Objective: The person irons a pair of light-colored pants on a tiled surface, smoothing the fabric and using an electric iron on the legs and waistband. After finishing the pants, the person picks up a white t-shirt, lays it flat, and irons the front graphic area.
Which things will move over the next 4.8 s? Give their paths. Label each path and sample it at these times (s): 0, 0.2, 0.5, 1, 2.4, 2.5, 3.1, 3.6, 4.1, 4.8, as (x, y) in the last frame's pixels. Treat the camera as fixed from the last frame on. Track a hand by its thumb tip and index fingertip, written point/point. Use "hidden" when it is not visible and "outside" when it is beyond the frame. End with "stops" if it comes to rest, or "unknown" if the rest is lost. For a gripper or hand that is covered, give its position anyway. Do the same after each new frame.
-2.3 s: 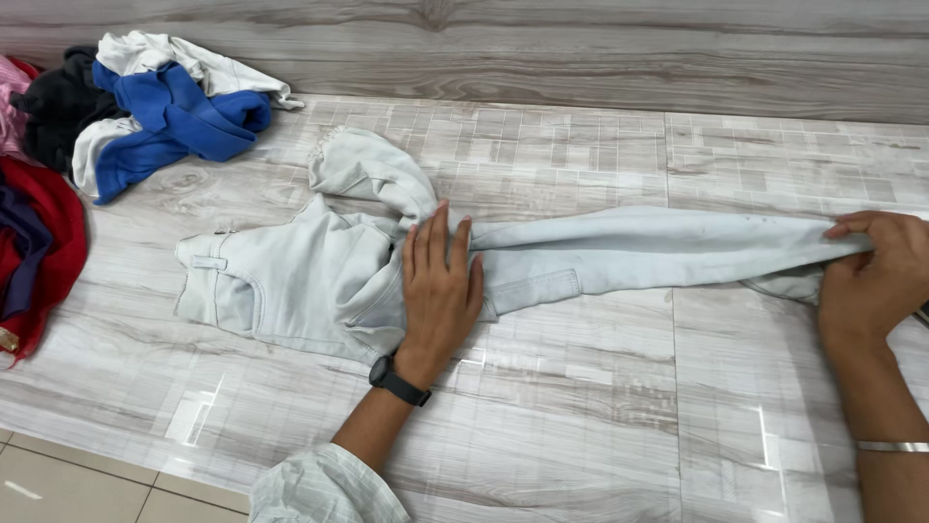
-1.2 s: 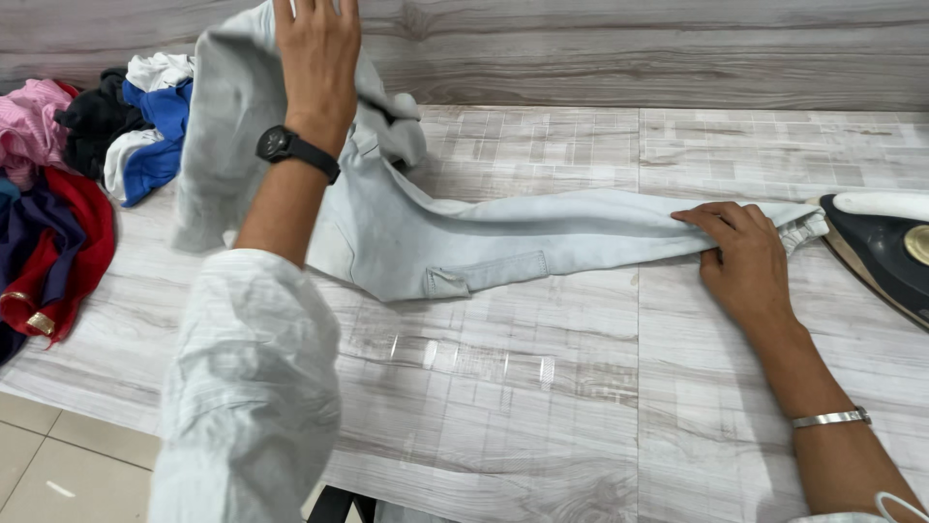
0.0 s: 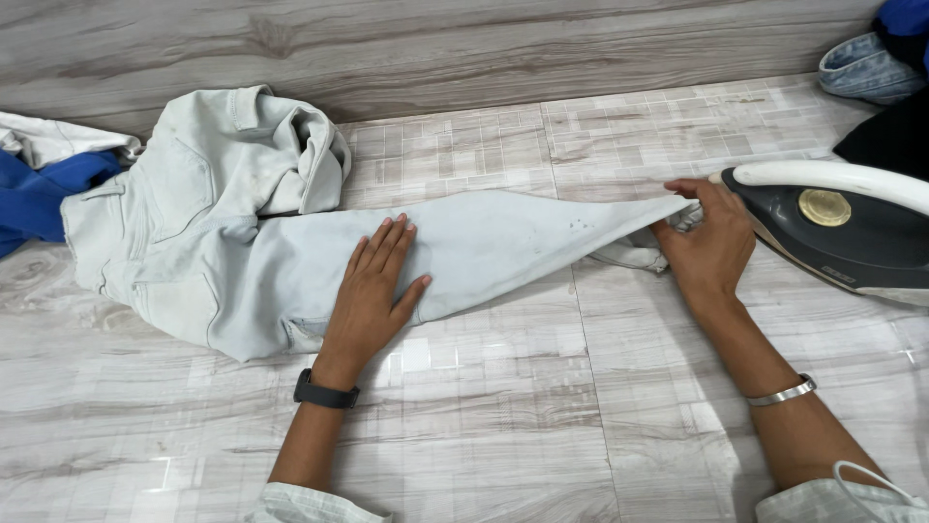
pale blue cargo pants: (305, 269) (308, 263) (308, 262) (307, 266) (393, 280) (392, 281) (403, 277) (402, 281) (383, 286) (378, 266)
right hand: (650, 216)/(668, 188) (657, 210)/(661, 189) (678, 205)/(671, 178) (706, 201)/(699, 177) (542, 269)/(533, 232) stops

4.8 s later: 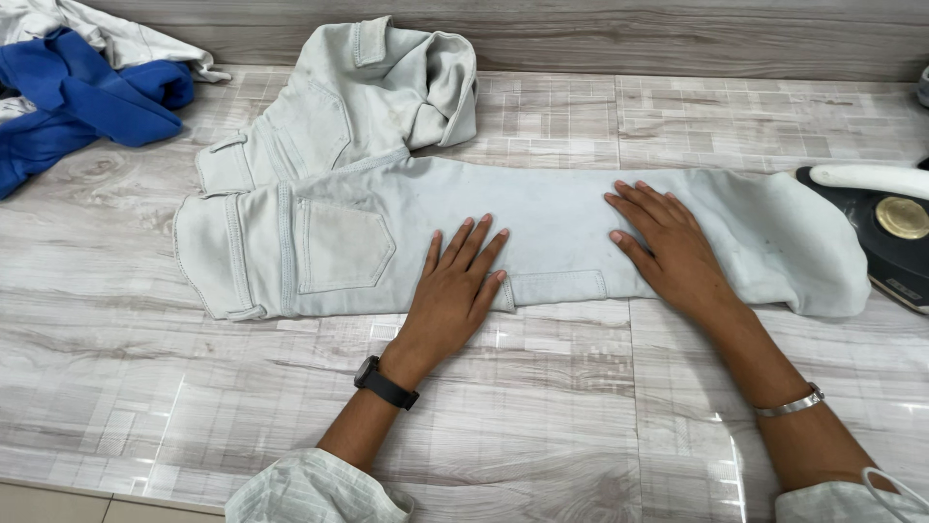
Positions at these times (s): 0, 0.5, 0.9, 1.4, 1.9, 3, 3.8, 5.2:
pale blue cargo pants: (450, 206) (455, 206) (450, 214) (423, 238) (391, 242) (401, 259) (390, 253) (400, 255)
black electric iron with white handle: (893, 230) (893, 230) (893, 230) (893, 230) (893, 230) outside (714, 259) (691, 386)
left hand: (501, 274)/(505, 233) (504, 277)/(507, 234) (491, 289)/(499, 246) (444, 318)/(455, 277) (475, 301)/(456, 267) (597, 286)/(579, 220) (513, 218)/(512, 196) (563, 257)/(570, 221)
right hand: (612, 234)/(609, 197) (615, 239)/(611, 202) (609, 254)/(608, 212) (568, 296)/(569, 244) (772, 186)/(786, 157) (915, 204)/outside (644, 238)/(695, 198) (621, 316)/(667, 286)

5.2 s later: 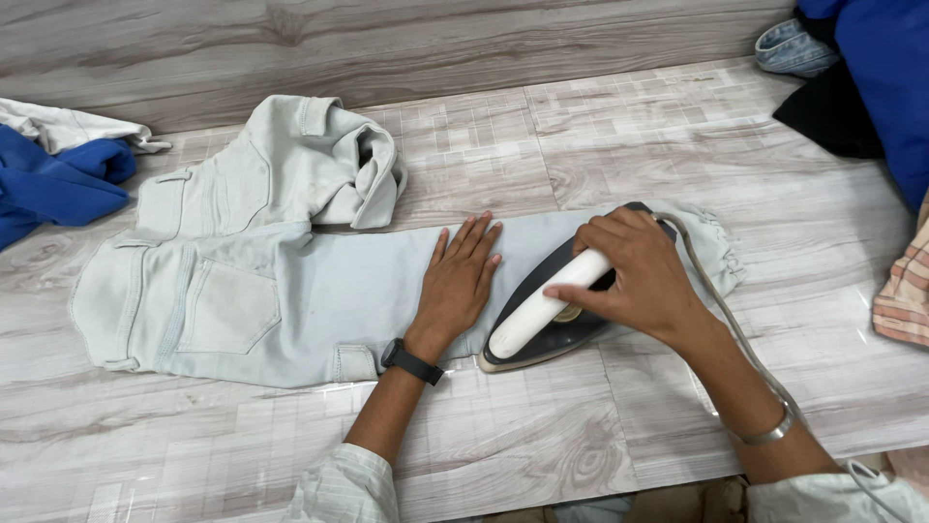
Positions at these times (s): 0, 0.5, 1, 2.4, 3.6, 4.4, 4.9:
pale blue cargo pants: (348, 283) (348, 286) (351, 286) (348, 285) (342, 295) (267, 301) (322, 289)
black electric iron with white handle: (563, 302) (602, 327) (571, 276) (621, 293) (640, 273) (447, 283) (430, 298)
left hand: (497, 257)/(498, 225) (500, 259)/(501, 227) (500, 258)/(500, 225) (497, 260)/(498, 225) (488, 264)/(491, 230) (344, 277)/(348, 241) (305, 275)/(304, 239)
right hand: (550, 294)/(584, 261) (599, 321)/(651, 312) (563, 237)/(566, 198) (619, 259)/(629, 215) (616, 256)/(606, 223) (421, 273)/(416, 243) (420, 299)/(401, 272)

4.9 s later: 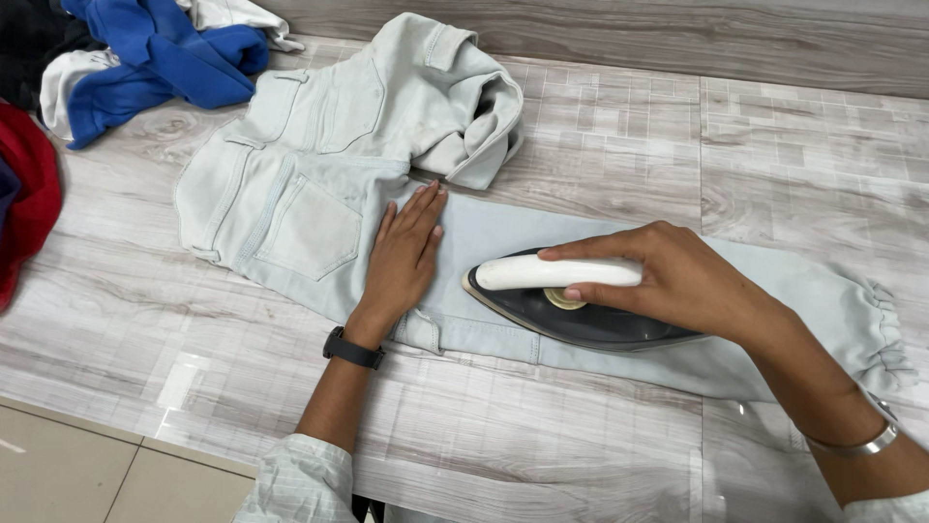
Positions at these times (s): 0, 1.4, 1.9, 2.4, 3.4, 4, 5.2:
pale blue cargo pants: (447, 247) (414, 234) (428, 277) (461, 229) (561, 256) (571, 286) (586, 265)
black electric iron with white handle: (578, 302) (525, 284) (499, 258) (662, 289) outside (815, 335) (449, 274)
left hand: (436, 229)/(443, 190) (391, 193)/(405, 179) (419, 209)/(416, 177) (478, 251)/(448, 191) (696, 300)/(659, 225) (389, 257)/(351, 221) (340, 251)/(317, 246)
right hand: (567, 300)/(547, 262) (515, 279)/(490, 240) (478, 238)/(474, 193) (654, 261)/(665, 212) outside (829, 320)/(834, 265) (427, 251)/(427, 207)

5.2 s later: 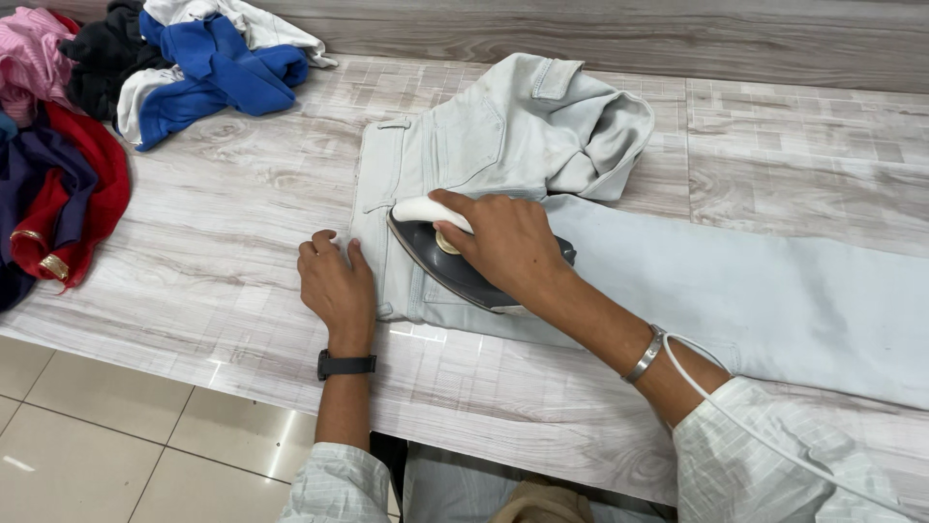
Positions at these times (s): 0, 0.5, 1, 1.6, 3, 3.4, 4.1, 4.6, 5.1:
pale blue cargo pants: (588, 250) (590, 249) (584, 252) (577, 255) (581, 323) (570, 278) (600, 303) (539, 236) (589, 263)
black electric iron with white handle: (457, 254) (449, 277) (410, 268) (392, 275) (582, 259) (688, 268) (528, 249) (560, 319) (795, 258)
left hand: (354, 242)/(333, 239) (343, 244)/(335, 247) (340, 250)/(337, 242) (302, 246)/(310, 233) (428, 245)/(431, 221) (429, 244)/(431, 219) (421, 238)/(418, 211) (413, 237)/(418, 210) (412, 241)/(417, 214)
right hand: (436, 232)/(436, 192) (428, 264)/(418, 224) (382, 252)/(374, 210) (355, 256)/(359, 227) (564, 241)/(553, 196) (685, 251)/(669, 213) (511, 236)/(497, 200) (563, 326)/(524, 298) (790, 254)/(774, 207)

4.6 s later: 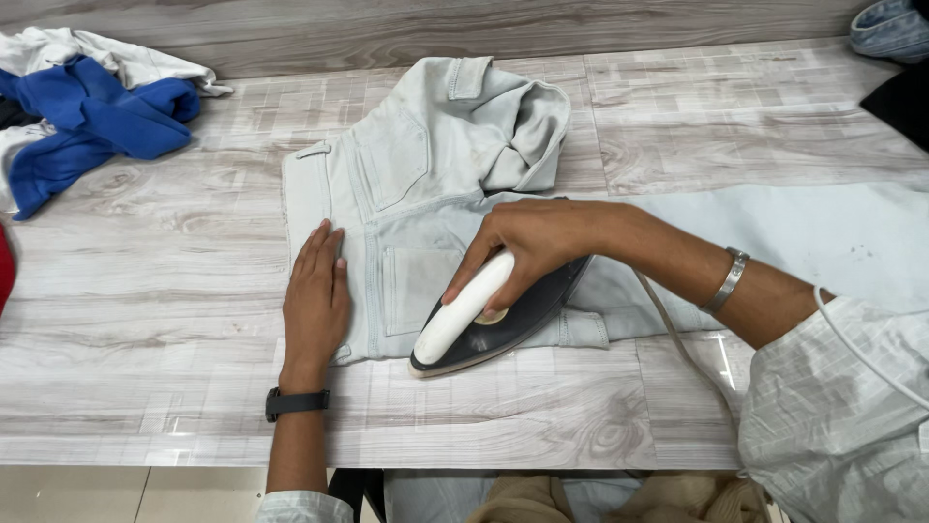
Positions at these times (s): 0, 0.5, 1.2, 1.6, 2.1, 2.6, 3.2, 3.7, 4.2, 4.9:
pale blue cargo pants: (467, 232) (520, 250) (496, 247) (444, 254) (407, 248) (409, 245) (433, 260) (438, 253) (429, 258) (441, 286)
black electric iron with white handle: (496, 312) (708, 208) (736, 227) (640, 238) (638, 247) (806, 237) (784, 126) (805, 62) (793, 69) (806, 75)
left hand: (338, 258)/(339, 229) (338, 263)/(338, 233) (583, 213)/(576, 187) (522, 228)/(519, 198) (494, 239)/(487, 204) (504, 245)/(488, 198) (636, 252)/(629, 198) (633, 249)/(625, 197) (631, 271)/(628, 215) (631, 306)/(620, 257)
right hand: (500, 319)/(458, 299) (694, 208)/(672, 167) (711, 230)/(689, 190) (613, 251)/(581, 214) (588, 250)/(580, 208) (770, 213)/(784, 173) (760, 85)/(791, 56) (780, 42)/(797, 8) (779, 46)/(797, 15) (453, 210)/(483, 165)

